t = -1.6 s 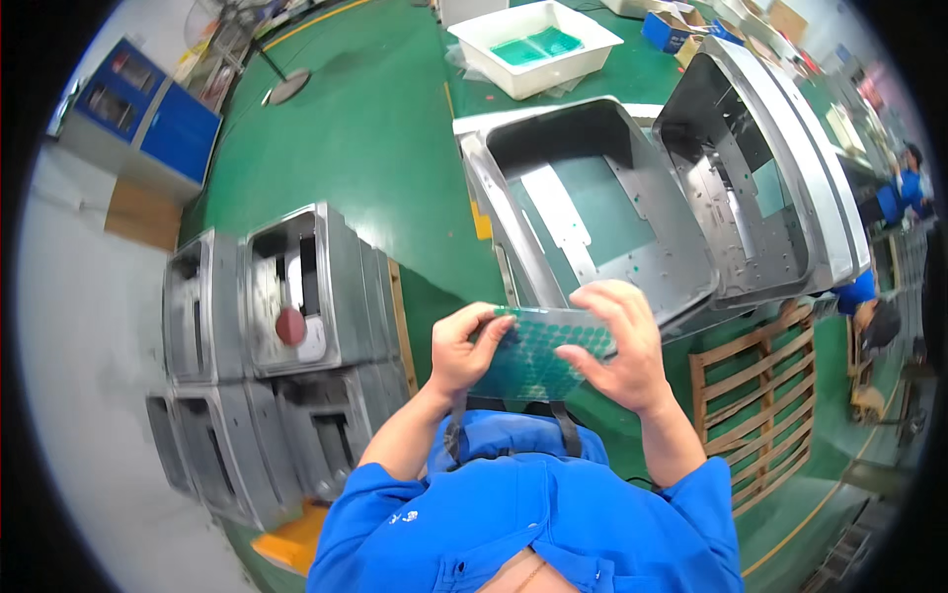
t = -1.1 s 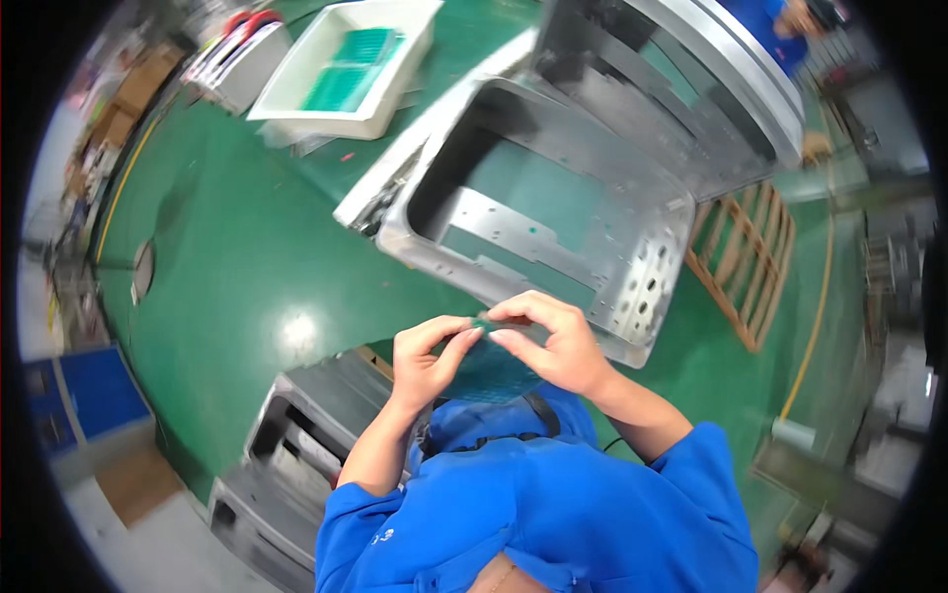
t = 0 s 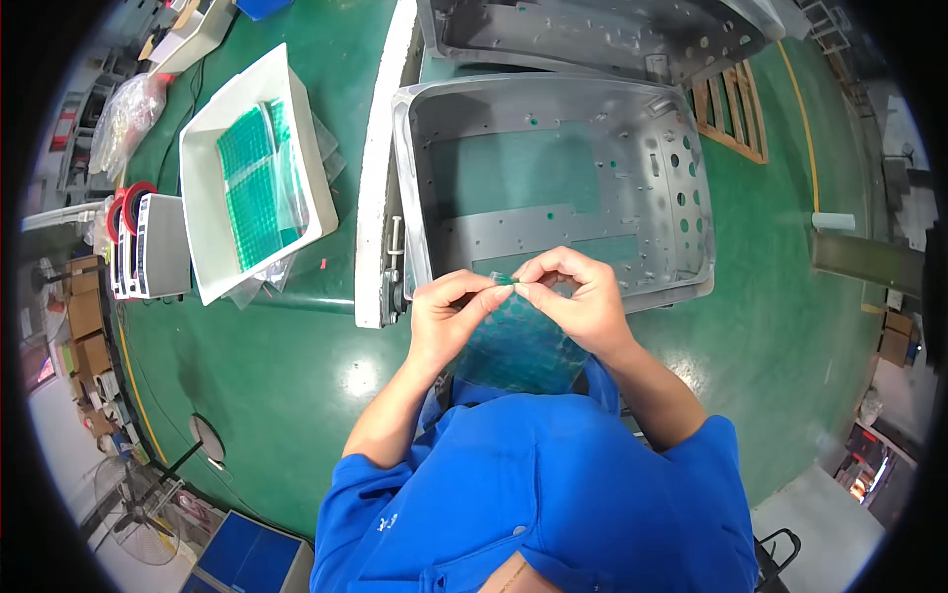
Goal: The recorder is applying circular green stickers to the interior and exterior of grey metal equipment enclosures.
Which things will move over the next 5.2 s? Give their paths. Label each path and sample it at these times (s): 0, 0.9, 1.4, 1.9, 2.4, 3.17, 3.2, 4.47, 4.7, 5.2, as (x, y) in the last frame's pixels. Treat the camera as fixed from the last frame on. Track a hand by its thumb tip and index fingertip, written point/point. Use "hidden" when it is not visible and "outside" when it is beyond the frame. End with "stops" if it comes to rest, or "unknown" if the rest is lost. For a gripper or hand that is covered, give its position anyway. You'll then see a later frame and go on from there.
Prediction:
clear sheet of green dot stickers: (518, 341) (498, 349) (500, 349) (503, 347) (511, 341) (511, 342) (509, 342) (608, 341) (610, 363) (600, 357)
left hand: (502, 295)/(500, 292) (490, 333)/(483, 321) (492, 335)/(485, 323) (493, 340)/(487, 324) (492, 340)/(487, 327) (481, 341)/(479, 328) (478, 341)/(476, 329) (561, 319)/(556, 315) (579, 328)/(577, 322) (578, 323)/(571, 320)
right hand: (526, 288)/(527, 277) (448, 178)/(448, 172) (442, 183)/(447, 178) (442, 185)/(445, 179) (450, 183)/(447, 182) (456, 207)/(459, 202) (456, 206)/(458, 202) (607, 310)/(597, 298) (603, 319)/(591, 306) (589, 310)/(586, 301)

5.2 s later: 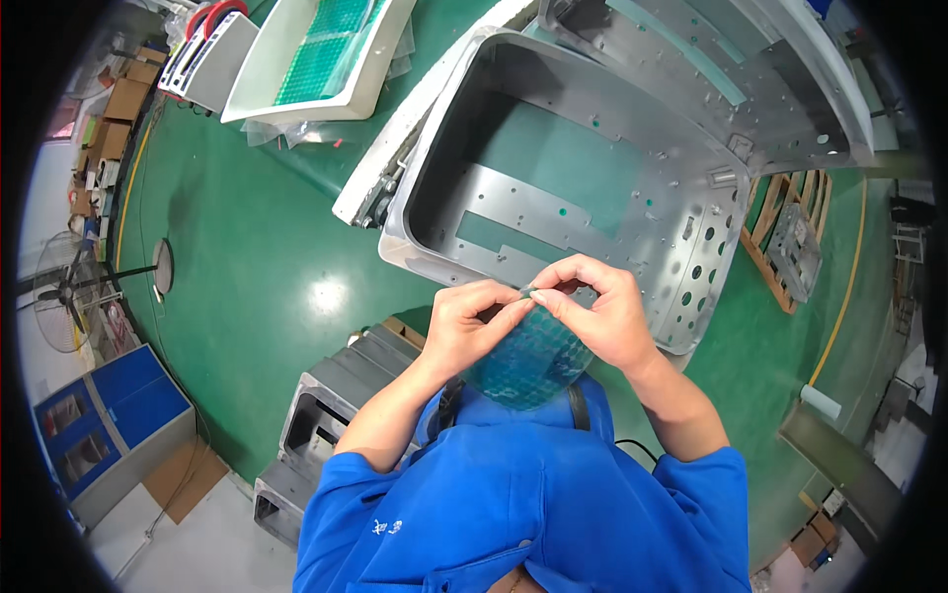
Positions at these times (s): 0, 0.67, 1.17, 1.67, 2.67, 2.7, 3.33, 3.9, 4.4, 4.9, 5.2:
clear sheet of green dot stickers: (530, 353) (494, 355) (483, 359) (487, 357) (361, 289) (351, 270) (283, 222) (349, 72) (501, 100) (570, 214) (539, 226)
grey metal enclosure: (566, 190) (566, 190) (566, 190) (566, 190) (566, 190) (566, 190) (562, 236) (611, 146) (567, 220) (571, 208) (571, 208)
round green sticker: (526, 292) (509, 268) (503, 258) (501, 258) (496, 253) (496, 253) hidden hidden hidden hidden hidden
left hand: (527, 306)/(522, 300) (458, 320)/(451, 322) (442, 328)/(436, 330) (449, 326)/(443, 326) (314, 264)/(313, 269) (296, 248)/(296, 254) (281, 94)/(296, 107) (401, 22)/(417, 35) (439, 51)/(444, 57) (570, 164)/(557, 171) (537, 162)/(522, 167)
right hand: (545, 295)/(546, 284) (528, 258)/(529, 256) (518, 261)/(517, 258) (516, 259)/(515, 258) (549, 268)/(559, 256) (555, 287)/(568, 272) (729, 198)/(736, 220) (722, 261)/(697, 249) (712, 278)/(690, 276) (607, 185)/(610, 152) (578, 190)/(579, 176)

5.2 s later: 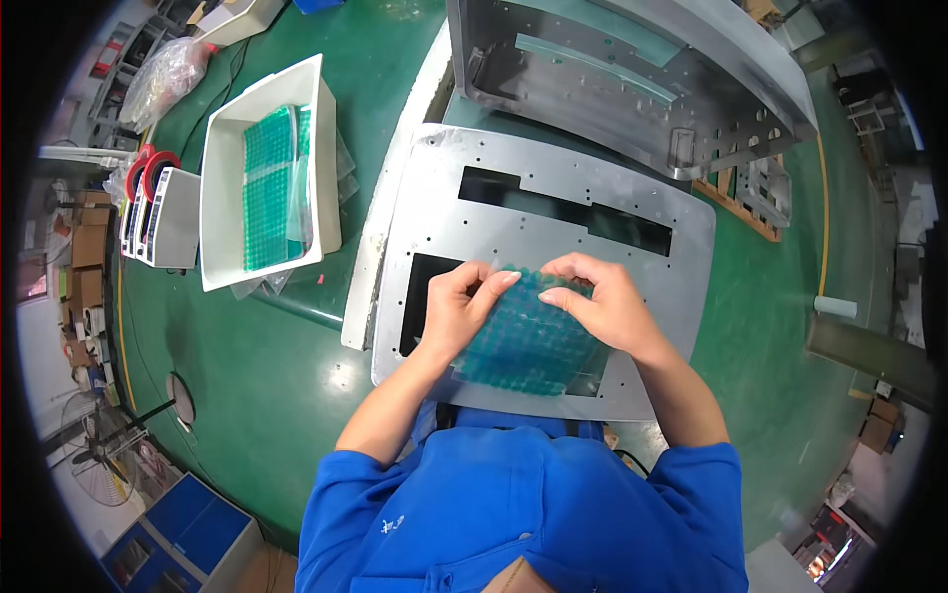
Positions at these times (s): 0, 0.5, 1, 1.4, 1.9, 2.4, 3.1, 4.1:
clear sheet of green dot stickers: (527, 335) (529, 314) (524, 288) (525, 292) (522, 291) (518, 317) (543, 329) (538, 333)
round green sticker: hidden (528, 258) (539, 180) (535, 182) (533, 181) stops
left hand: (508, 278)/(496, 282) (506, 264)/(493, 270) (483, 240)/(471, 257) (482, 247)/(475, 257) (483, 242)/(472, 258) (490, 267)/(484, 270) (519, 271)/(514, 275) (508, 272)/(502, 282)
right hand: (550, 297)/(547, 277) (543, 265)/(539, 257) (550, 182)/(549, 179) (544, 180)/(546, 180) (540, 181)/(543, 176) (534, 250)/(529, 238) (595, 246)/(595, 242) (583, 246)/(588, 239)

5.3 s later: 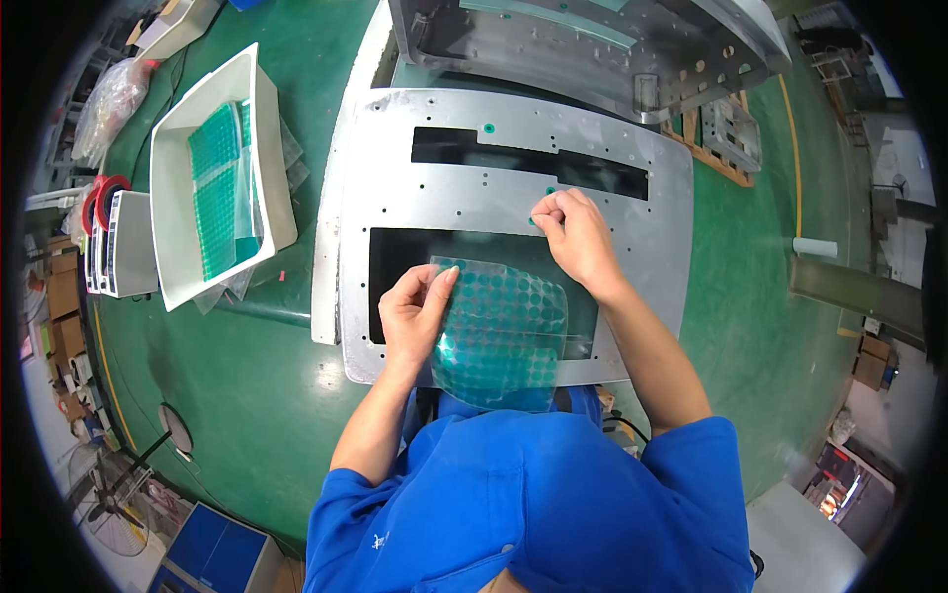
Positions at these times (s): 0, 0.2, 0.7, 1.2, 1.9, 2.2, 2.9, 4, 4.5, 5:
clear sheet of green dot stickers: (499, 334) (501, 331) (500, 330) (490, 386) (519, 386) (520, 381) (519, 380) (476, 448) (476, 439) (474, 436)
round green sticker: hidden hidden hidden hidden hidden hidden hidden (512, 398) (521, 346) (520, 345)
left hand: (451, 274)/(448, 280) (453, 271)/(450, 277) (451, 267)/(448, 273) (472, 334)/(463, 326) (516, 330)/(501, 335) (516, 325)/(496, 334) (511, 325)/(495, 332) (455, 405)/(449, 403) (448, 401)/(445, 395) (445, 396)/(442, 390)
right hand: (543, 218)/(545, 216) (542, 218)/(545, 218) (536, 221)/(541, 219) (537, 351)/(536, 335) (630, 303)/(632, 299) (624, 294)/(625, 293) (624, 293)/(626, 292) (522, 406)/(525, 399) (532, 347)/(533, 346) (530, 347)/(533, 345)

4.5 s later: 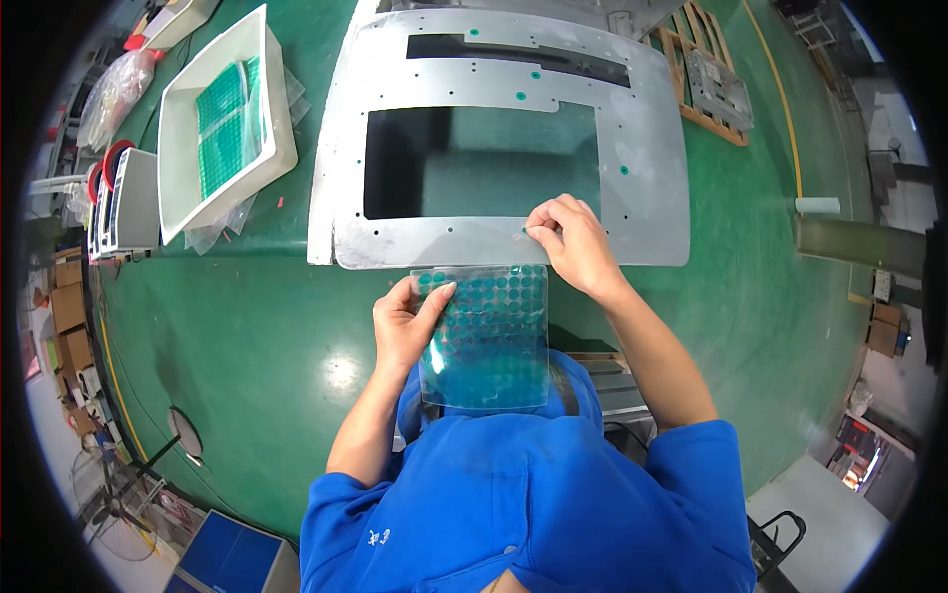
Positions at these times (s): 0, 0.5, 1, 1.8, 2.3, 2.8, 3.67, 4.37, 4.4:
clear sheet of green dot stickers: (483, 337) (480, 332) (474, 328) (473, 333) (447, 353) (393, 339) (314, 283) stops
round green sticker: hidden hidden hidden hidden hidden (418, 262) (387, 169) (377, 166) (376, 166)
left hand: (449, 288)/(445, 285) (445, 283)/(441, 280) (439, 282)/(435, 279) (438, 285)/(434, 282) (404, 320)/(399, 312) (356, 295)/(354, 292) (283, 241)/(282, 239) stops
right hand: (536, 230)/(537, 229) (534, 230)/(537, 229) (537, 231)/(539, 229) (532, 231)/(537, 225) (497, 257)/(491, 243) (431, 256)/(432, 255) (389, 167)/(394, 167) (378, 163)/(391, 159) (377, 162)/(390, 157)

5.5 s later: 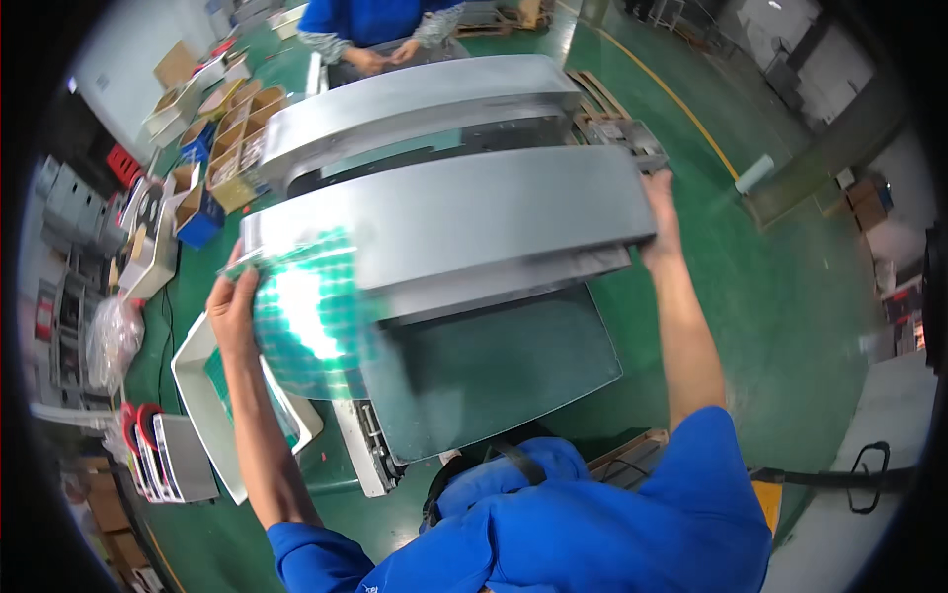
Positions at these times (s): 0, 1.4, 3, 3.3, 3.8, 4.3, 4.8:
clear sheet of green dot stickers: (311, 314) hidden (555, 403) (520, 500) (328, 520) (305, 530) (354, 511)
grey metal enclosure: (452, 234) (428, 173) stops
reddish-brown sanding discs: hidden (610, 582) (564, 589) (637, 519) (307, 427) (210, 385) (234, 409)
left hand: (253, 275)/(252, 256) (496, 275)/(495, 256) (551, 380)/(550, 380) (486, 481)/(488, 476) (300, 509)/(302, 501) (283, 528)/(283, 521) (313, 496)/(315, 489)
right hand: (665, 176)/(628, 172) (631, 549)/(628, 561) (569, 592)/outside (634, 534)/(645, 518) (346, 419)/(351, 392) (231, 365)/(238, 348) (572, 494)/(591, 494)

